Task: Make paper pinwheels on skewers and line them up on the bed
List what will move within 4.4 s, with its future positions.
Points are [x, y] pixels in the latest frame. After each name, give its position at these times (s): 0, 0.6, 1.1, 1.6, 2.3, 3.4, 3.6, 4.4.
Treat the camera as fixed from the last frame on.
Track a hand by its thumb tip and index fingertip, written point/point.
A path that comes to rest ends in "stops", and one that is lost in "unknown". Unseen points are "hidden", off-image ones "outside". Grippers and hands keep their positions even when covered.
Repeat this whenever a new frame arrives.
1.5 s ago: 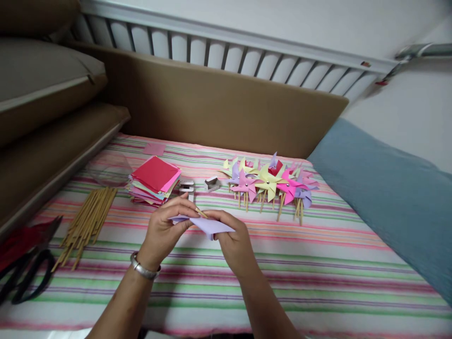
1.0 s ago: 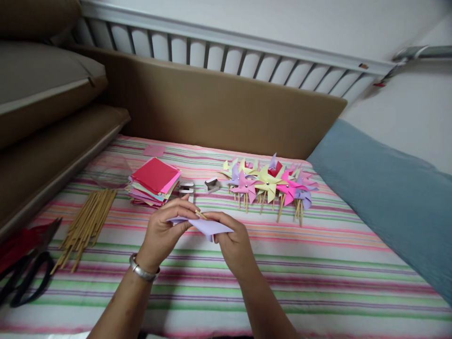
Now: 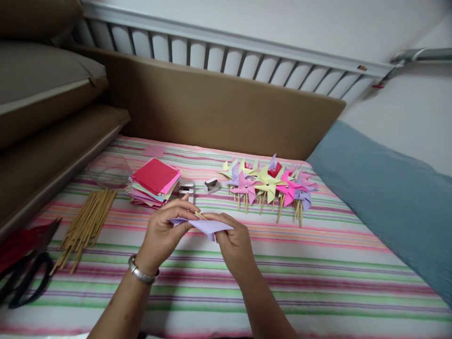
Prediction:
purple paper pinwheel on a skewer: [206, 227] [204, 225] [202, 223] [202, 221] [193, 217] [192, 210] [185, 204] [266, 185]
left hand: [199, 220]/[200, 221] [199, 220]/[199, 221] [196, 219]/[197, 221] [196, 218]/[197, 220] [194, 217]/[192, 209] [191, 213]/[187, 203] [185, 207]/[183, 197] [188, 202]/[181, 193]
right hand: [216, 226]/[201, 217] [214, 225]/[198, 217] [211, 223]/[196, 222] [212, 224]/[198, 224] [209, 223]/[197, 222] [210, 225]/[199, 221] [210, 227]/[203, 226] [260, 208]/[257, 210]

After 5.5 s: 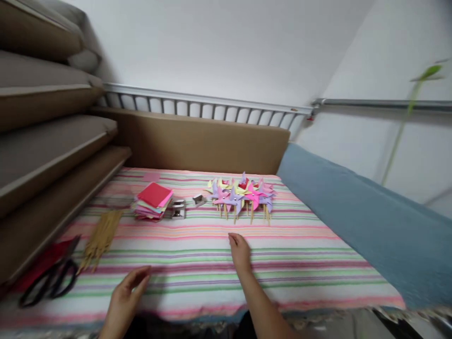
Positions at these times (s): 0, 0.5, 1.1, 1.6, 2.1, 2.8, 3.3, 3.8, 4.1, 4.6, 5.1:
red paper square: [154, 194] [154, 194] [154, 194] [154, 194] [154, 194] [147, 198] [147, 198] [146, 198] [146, 198] [147, 194] [163, 205]
left hand: [150, 277]/[149, 269] [128, 327]/[136, 318] [120, 328]/[127, 318] [122, 326]/[130, 315] [121, 325]/[128, 313] [121, 324]/[128, 312] [121, 324]/[127, 313] [120, 324]/[128, 312] [121, 323]/[128, 312] [122, 322]/[130, 314] [112, 281]/[142, 267]
right hand: [230, 237]/[227, 235] [174, 221]/[169, 220] [157, 202]/[158, 197] [156, 199]/[159, 190] [147, 198]/[152, 193] [158, 206]/[147, 198] [156, 208]/[146, 199] [157, 208]/[144, 201] [155, 207]/[145, 202] [157, 191]/[151, 191] [176, 215]/[166, 209]

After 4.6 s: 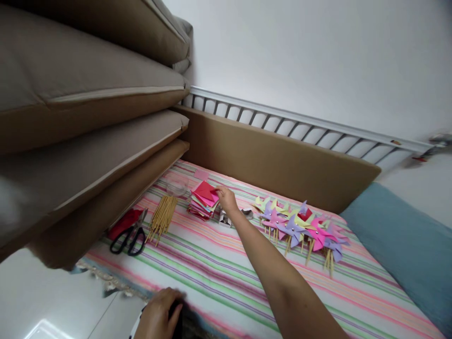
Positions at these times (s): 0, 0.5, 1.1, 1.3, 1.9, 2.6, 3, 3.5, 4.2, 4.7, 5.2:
red paper square: [206, 191] [274, 235] hidden hidden hidden hidden hidden hidden hidden hidden hidden
left hand: [181, 304]/[186, 299] [204, 273]/[224, 269] [269, 305]/[268, 277] [285, 324]/[281, 288] outside/[299, 330] outside outside outside outside outside outside
right hand: [218, 191]/[212, 190] [262, 231]/[252, 222] outside outside outside outside outside outside outside/[323, 315] outside outside

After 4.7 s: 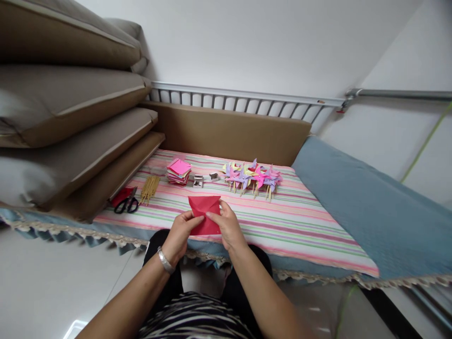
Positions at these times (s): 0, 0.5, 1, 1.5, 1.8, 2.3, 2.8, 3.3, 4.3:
red paper square: [205, 215] [196, 210] [200, 214] [203, 219] [204, 219] [203, 219] [209, 227] [214, 218] hidden
left hand: [205, 217]/[206, 212] [198, 210]/[197, 209] [202, 217]/[201, 217] [206, 222]/[205, 223] [207, 224]/[206, 224] [206, 225]/[206, 225] [204, 230]/[204, 231] [207, 214]/[204, 202] unknown
right hand: [206, 211]/[211, 200] [211, 231]/[207, 216] [207, 226]/[203, 225] [208, 222]/[205, 223] [208, 222]/[206, 223] [207, 223]/[205, 219] [208, 228]/[203, 203] [213, 214]/[216, 198] [244, 232]/[241, 220]

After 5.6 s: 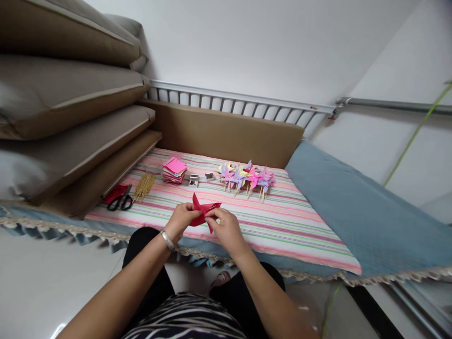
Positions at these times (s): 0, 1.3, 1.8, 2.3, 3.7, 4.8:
red paper square: [203, 213] [208, 222] [213, 222] [208, 215] [205, 216] [206, 219]
left hand: [205, 213]/[203, 212] [207, 225]/[207, 224] [209, 219]/[209, 208] [211, 213]/[211, 210] [208, 217]/[207, 216] [209, 220]/[210, 219]
right hand: [208, 218]/[204, 218] [214, 222]/[209, 203] [215, 219]/[212, 201] [211, 211]/[214, 199] [211, 216]/[209, 216] [210, 218]/[208, 218]

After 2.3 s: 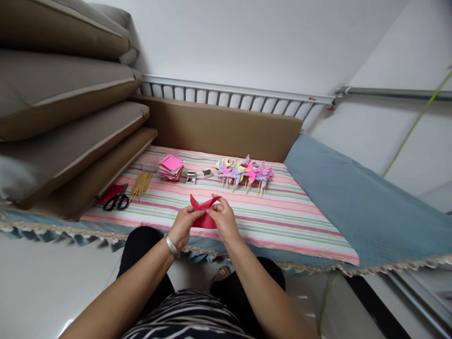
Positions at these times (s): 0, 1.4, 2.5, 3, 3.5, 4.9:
red paper square: [205, 213] [202, 213] [202, 217] [202, 217] [202, 216] [171, 198]
left hand: [207, 211]/[208, 207] [204, 215]/[204, 213] stops
right hand: [207, 209]/[210, 196] [208, 213]/[205, 214] [207, 216]/[205, 216] [207, 215]/[203, 215] [207, 213]/[203, 214] [177, 191]/[177, 193]

